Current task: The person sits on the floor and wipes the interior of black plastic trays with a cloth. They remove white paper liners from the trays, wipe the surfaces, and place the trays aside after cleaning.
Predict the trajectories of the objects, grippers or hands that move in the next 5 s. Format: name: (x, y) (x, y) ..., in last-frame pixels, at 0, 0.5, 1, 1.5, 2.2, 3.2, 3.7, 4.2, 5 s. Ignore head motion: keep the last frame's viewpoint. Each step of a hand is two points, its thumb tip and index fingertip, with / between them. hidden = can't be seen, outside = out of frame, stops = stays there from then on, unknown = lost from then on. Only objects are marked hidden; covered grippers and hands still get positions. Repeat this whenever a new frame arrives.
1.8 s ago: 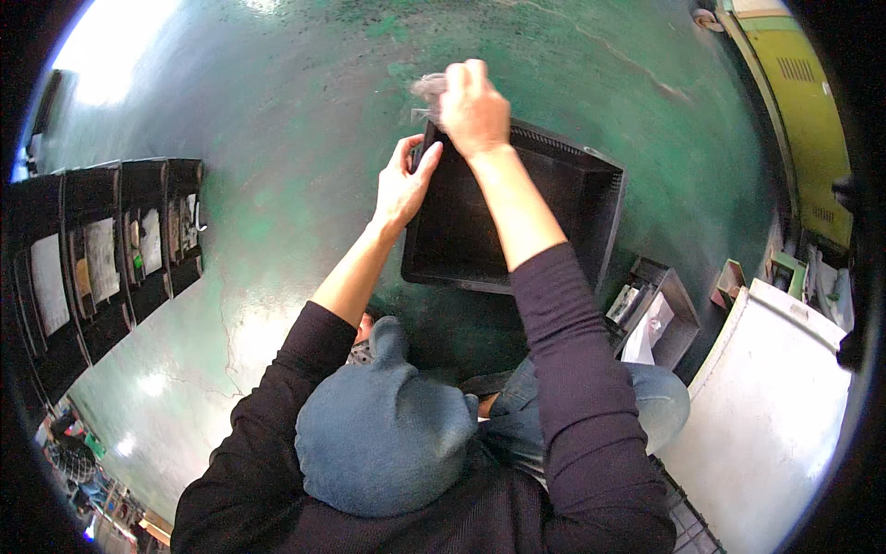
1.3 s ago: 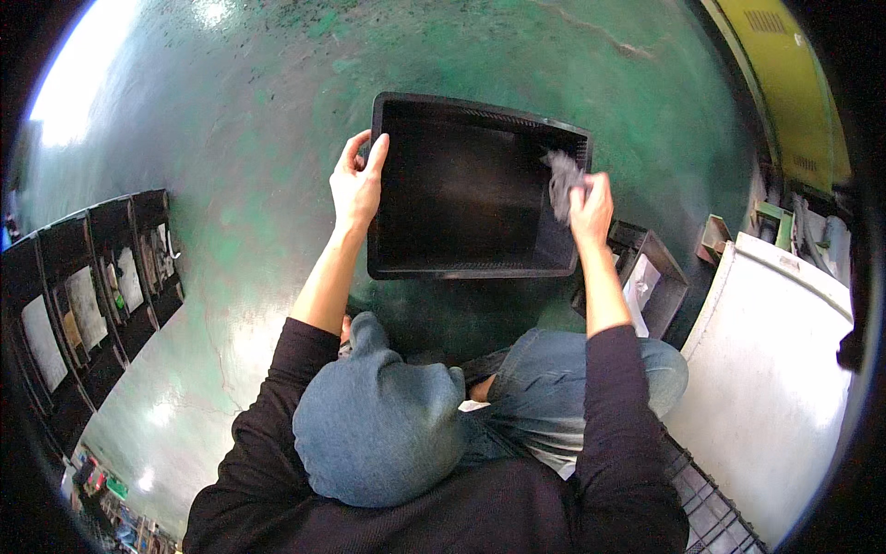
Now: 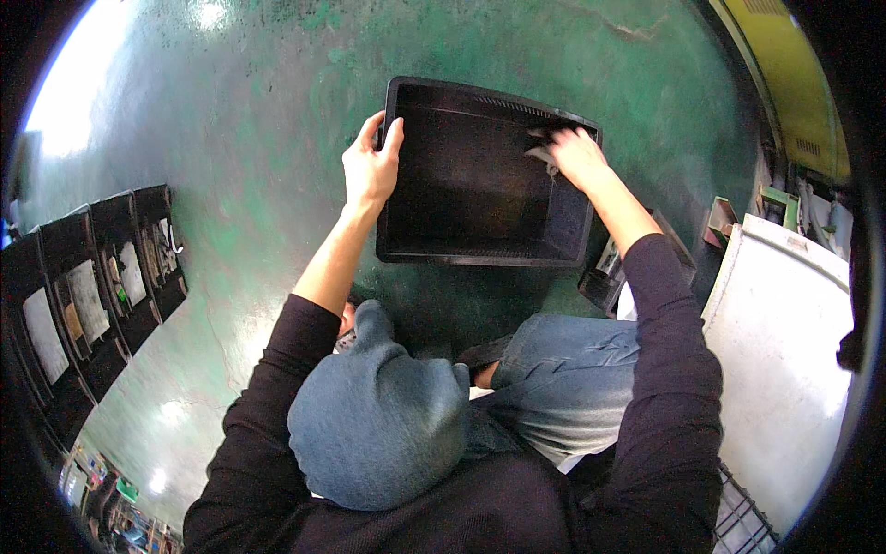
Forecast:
grey wiping cloth: (544, 152) (540, 217) (430, 123) (437, 100) (471, 158) (348, 224) (337, 247) (370, 265) (347, 241)
black plastic tray: (487, 175) (491, 172) (491, 163) (500, 164) (507, 161) (512, 155) stops
white paper liner: (627, 302) (627, 302) (627, 302) (627, 302) (627, 302) (699, 261) (637, 105) (511, 145) (508, 151)
left hand: (401, 124)/(383, 118) (405, 124)/(388, 115) (397, 115)/(381, 110) (412, 112)/(393, 113) (455, 144)/(452, 106) (337, 189)/(346, 177) (325, 224)/(331, 210) (362, 252)/(364, 245) (334, 208)/(335, 209)
right hand: (542, 162)/(535, 155) (548, 212)/(551, 210) (448, 125)/(446, 117) (458, 113)/(458, 104) (501, 168)/(478, 135) (730, 303)/(727, 295) (614, 157)/(612, 152) (494, 177)/(484, 160) (538, 133)/(555, 108)

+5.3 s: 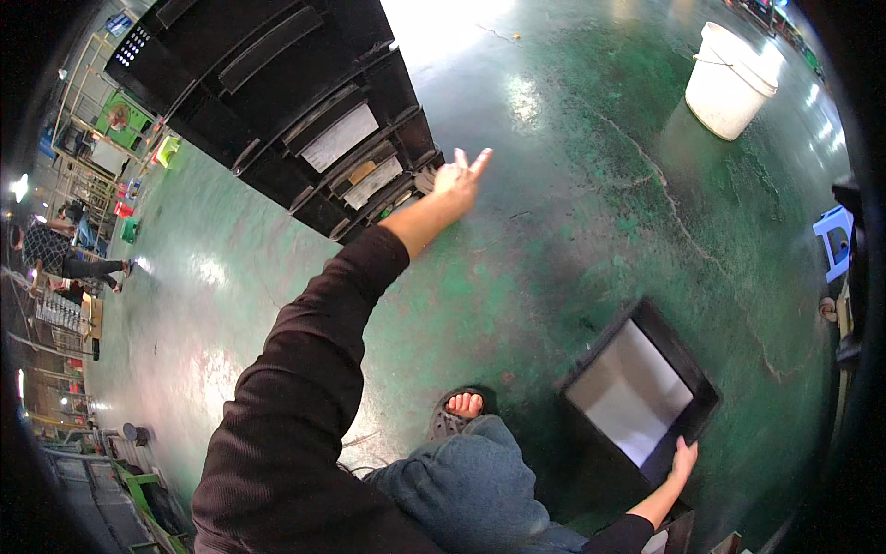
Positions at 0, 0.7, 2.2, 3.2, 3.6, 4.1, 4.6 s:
grey wiping cloth: (431, 180) (401, 313) hidden hidden hidden hidden hidden
black plastic tray: (640, 395) (474, 166) hidden hidden hidden hidden (487, 155)
left hand: (466, 183)/(482, 150) (407, 304)/(413, 284) unknown
right hand: (680, 434)/(690, 433) (486, 207)/(509, 217) unknown

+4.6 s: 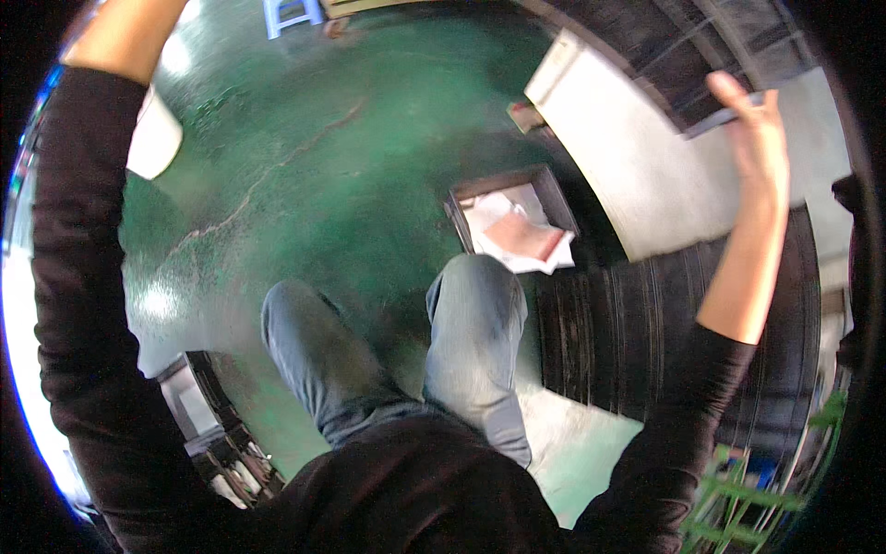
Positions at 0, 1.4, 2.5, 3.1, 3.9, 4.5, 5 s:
grey wiping cloth: hidden (309, 272) (299, 286) (304, 379) (297, 476) (273, 402) (217, 342)
black plastic tray with label holder: hidden (366, 80) (363, 94) (363, 94) (355, 97) (266, 100) (335, 116)
black tray with brown cardboard liner: hidden (355, 177) (459, 109) (477, 130) stops
black tray with stained white liner: (671, 55) hidden (365, 189) stops
left hand: outside (320, 236)/(287, 222) (307, 260)/(298, 248) (309, 358)/(300, 353) (279, 452)/(267, 450) (256, 380)/(230, 361) (187, 311)/(130, 258)
right hand: (710, 76)/(737, 61) (352, 122)/(358, 83) (525, 128)/(524, 134) (526, 154)/(529, 160) (367, 126)/(373, 119) (366, 56)/(359, 59) (412, 113)/(403, 118)

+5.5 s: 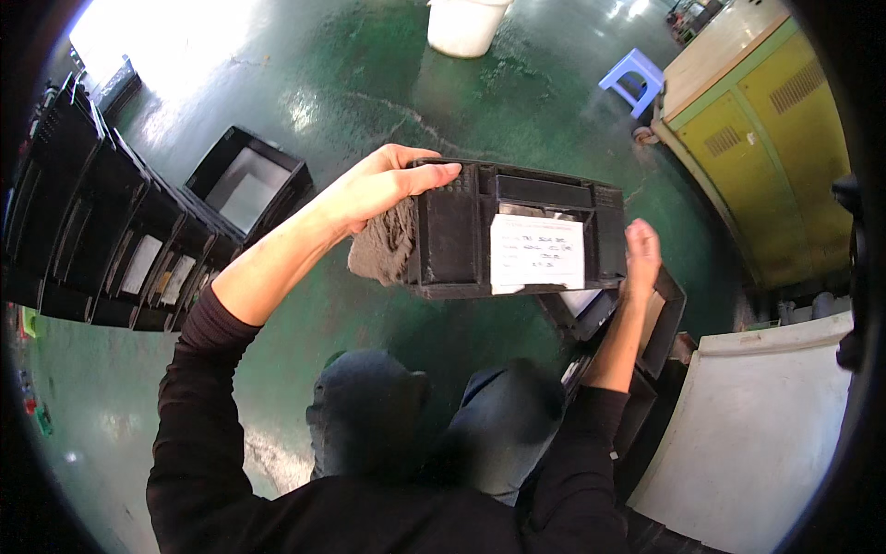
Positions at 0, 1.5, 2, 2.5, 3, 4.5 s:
grey wiping cloth: (383, 245) (343, 290) (367, 303) (397, 319) (435, 339) (488, 329)
black plastic tray with label holder: (515, 229) (445, 294) (453, 274) (433, 268) (438, 236) (438, 236)
small white paper label: (537, 253) (649, 292) (617, 422) (615, 330) (510, 297) (551, 305)
left hand: (453, 171)/(456, 187) (384, 252)/(376, 241) (388, 235)/(378, 228) (368, 338)/(382, 318) (469, 270)/(482, 284) (530, 295)/(524, 301)
right hand: (633, 225)/(626, 219) (696, 304)/(693, 296) (630, 412)/(630, 414) (624, 341)/(640, 332) (520, 339)/(529, 336) (548, 295)/(550, 291)

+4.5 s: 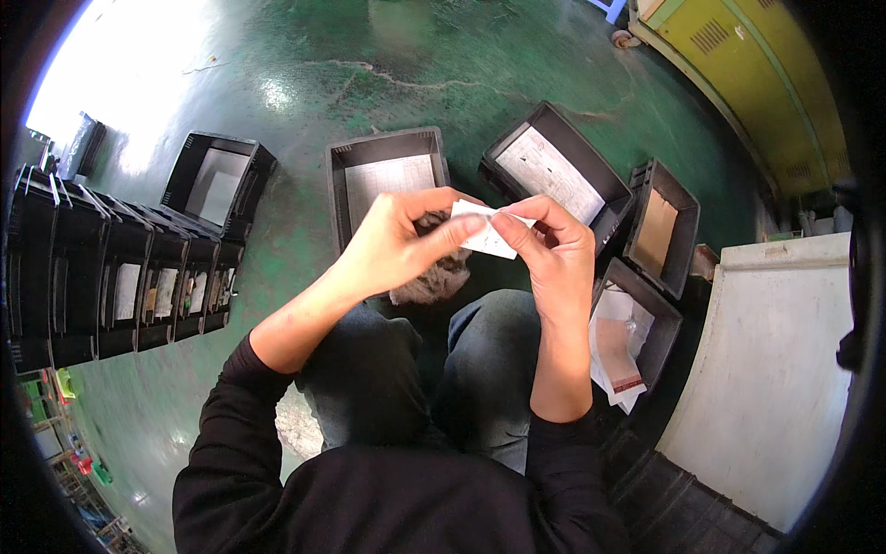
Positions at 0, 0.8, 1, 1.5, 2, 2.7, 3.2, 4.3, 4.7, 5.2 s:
grey wiping cloth: (432, 270) (354, 319) (364, 336) (343, 288) (348, 299) (313, 308) (316, 308) (265, 249) (181, 167) (346, 175)
black plastic tray with label holder: (389, 180) (400, 216) (408, 232) (428, 232) (431, 237) (430, 237) (429, 232) (435, 232) (438, 196) (435, 233)
white paper liner with printed grid: (389, 181) (389, 181) (389, 181) (409, 227) (424, 240) (644, 299) (631, 308) stops
left hand: (472, 222)/(474, 230) (367, 288)/(346, 285) (369, 305)/(360, 304) (336, 250)/(330, 246) (346, 272)/(336, 269) (318, 310)/(309, 290) (313, 303)/(312, 294) (202, 204)/(208, 196) (115, 137)/(120, 106) (274, 46)/outside
right hand: (496, 218)/(499, 213) (591, 250)/(601, 234) (567, 227)/(570, 231) (477, 248)/(481, 220) (473, 242)/(476, 211) (669, 343)/(684, 328) (465, 308)/(455, 287) (511, 246)/(484, 258) (504, 246)/(513, 225) (475, 302)/(478, 284)

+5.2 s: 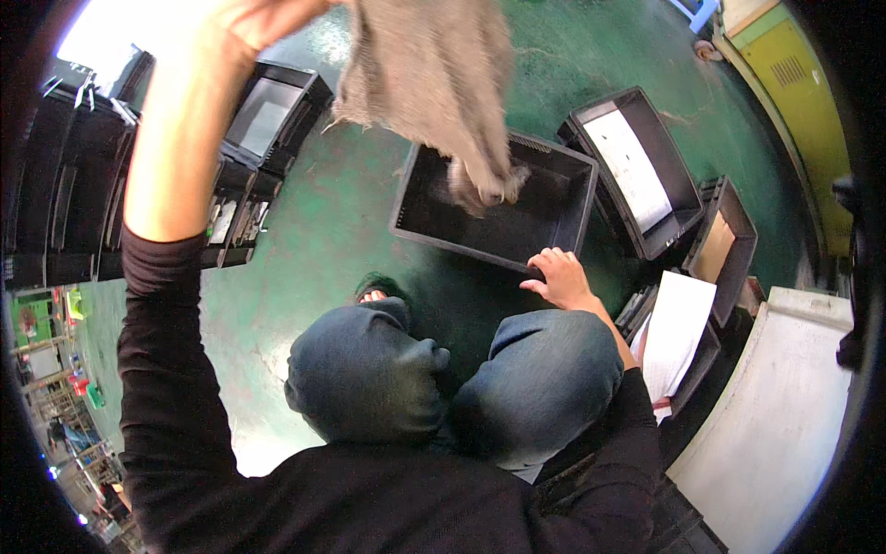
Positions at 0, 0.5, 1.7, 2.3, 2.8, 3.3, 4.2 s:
grey wiping cloth: (436, 90) (515, 195) (547, 202) (441, 229) (465, 241) (550, 211) (545, 284)
black plastic tray with label holder: (496, 201) (502, 204) (508, 211) (510, 210) (513, 207) (510, 208) (520, 217)
left hand: outside (441, 145)/(423, 117) (441, 152)/(434, 127) (441, 148)/(434, 127) (449, 150)/(441, 126) (449, 146)/(443, 124) (460, 149)/(453, 122)
right hand: (527, 283)/(534, 264) (555, 241)/(558, 223) (567, 203)/(574, 202) (441, 236)/(434, 224) (476, 244)/(467, 236) (570, 212)/(571, 211) (539, 287)/(550, 291)

